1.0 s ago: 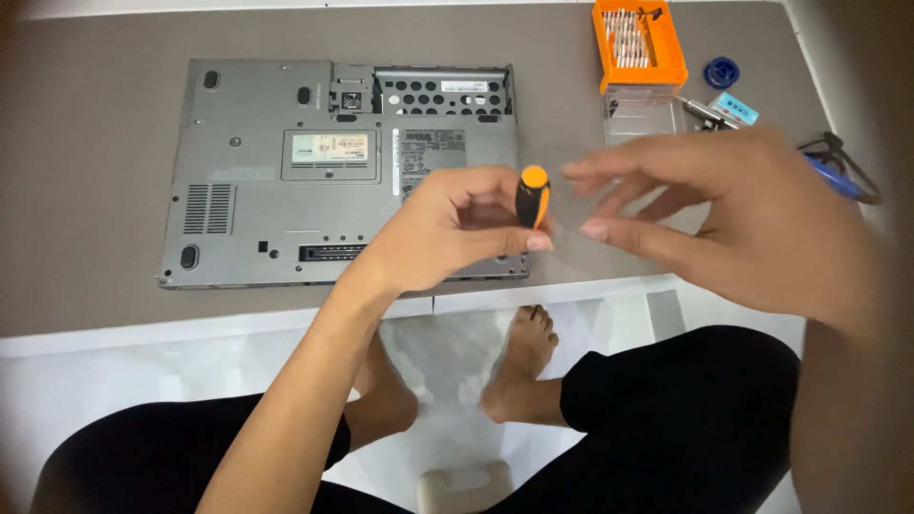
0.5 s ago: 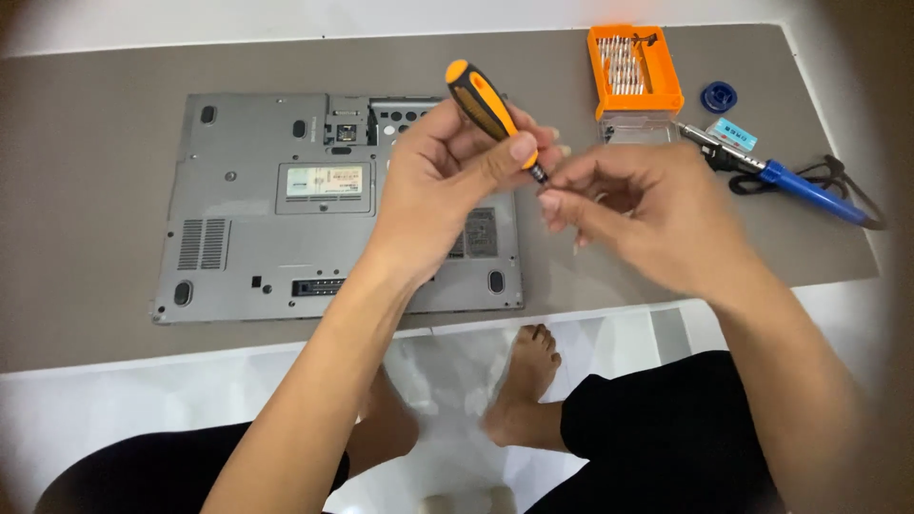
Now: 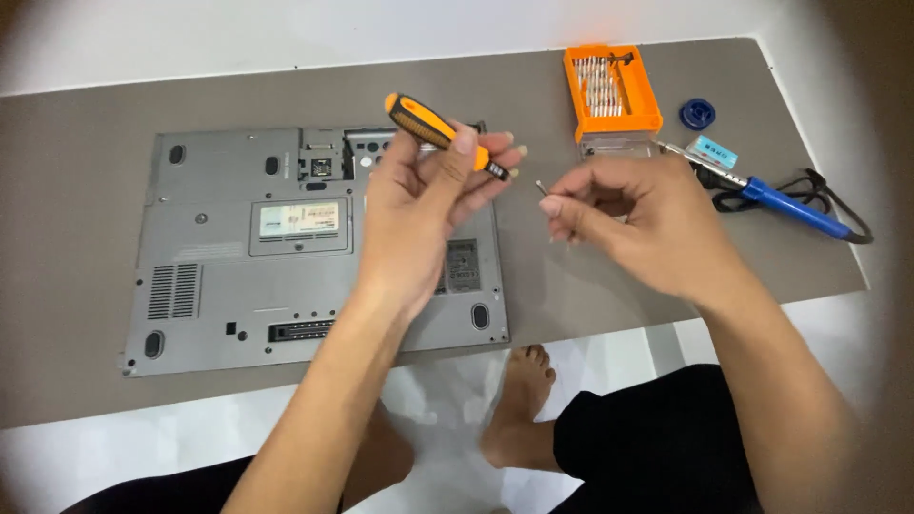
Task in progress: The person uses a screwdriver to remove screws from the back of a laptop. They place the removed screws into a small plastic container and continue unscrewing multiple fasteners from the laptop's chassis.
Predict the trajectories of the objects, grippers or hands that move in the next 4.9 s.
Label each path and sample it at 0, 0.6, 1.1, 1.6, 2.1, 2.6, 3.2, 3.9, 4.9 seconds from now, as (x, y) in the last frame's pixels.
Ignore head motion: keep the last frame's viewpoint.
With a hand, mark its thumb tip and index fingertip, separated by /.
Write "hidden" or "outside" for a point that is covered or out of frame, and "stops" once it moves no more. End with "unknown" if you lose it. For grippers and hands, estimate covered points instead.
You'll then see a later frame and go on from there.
orange and black screwdriver: (448, 137) (469, 181) (436, 207) (319, 179) outside outside outside (85, 170) (98, 182)
small dark screw: (541, 187) (529, 220) (510, 229) hidden hidden hidden hidden hidden hidden
left hand: (466, 138)/(474, 139) (497, 184)/(491, 182) (449, 199)/(454, 196) (323, 169)/(332, 165) outside/(16, 258) outside/(4, 268) outside/(4, 234) (109, 185)/(137, 177) (117, 197)/(148, 191)
right hand: (545, 208)/(546, 214) (534, 232)/(536, 235) (508, 240)/(519, 248) (603, 147)/(591, 136) (485, 287)/(470, 236) (401, 368)/(363, 279) (380, 357)/(343, 289) (323, 358)/(262, 305) (302, 350)/(277, 314)

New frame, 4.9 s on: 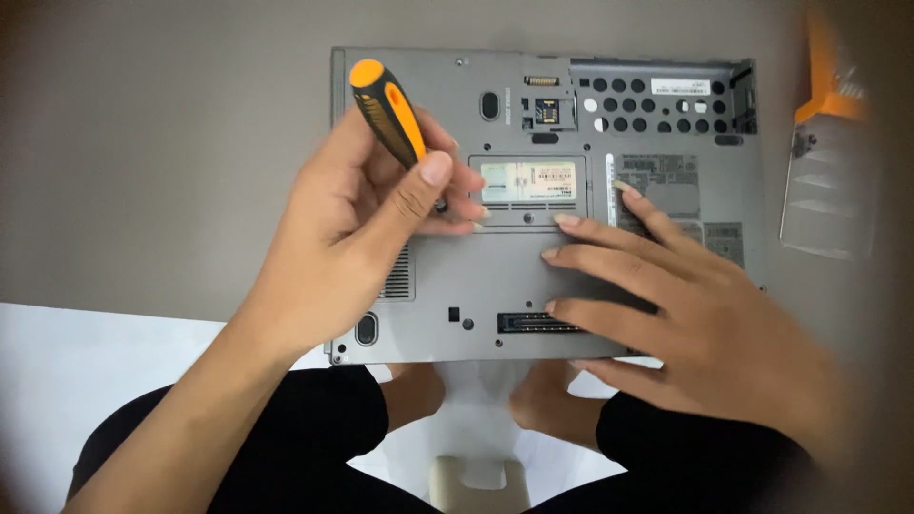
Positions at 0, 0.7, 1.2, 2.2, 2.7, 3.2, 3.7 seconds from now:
orange and black screwdriver: (401, 136) (420, 151) (515, 231) (533, 241) (532, 241) (547, 242) (545, 225)
left hand: (441, 164)/(449, 151) (457, 184)/(469, 174) (539, 277)/(535, 248) (557, 292)/(537, 261) (559, 288)/(549, 245) (576, 281)/(550, 258) (582, 272)/(564, 251)
right hand: (576, 358)/(555, 315) (570, 350)/(552, 316) (584, 358)/(559, 298) (600, 333)/(583, 276) (598, 333)/(583, 273) (611, 326)/(597, 261) (645, 307)/(627, 260)

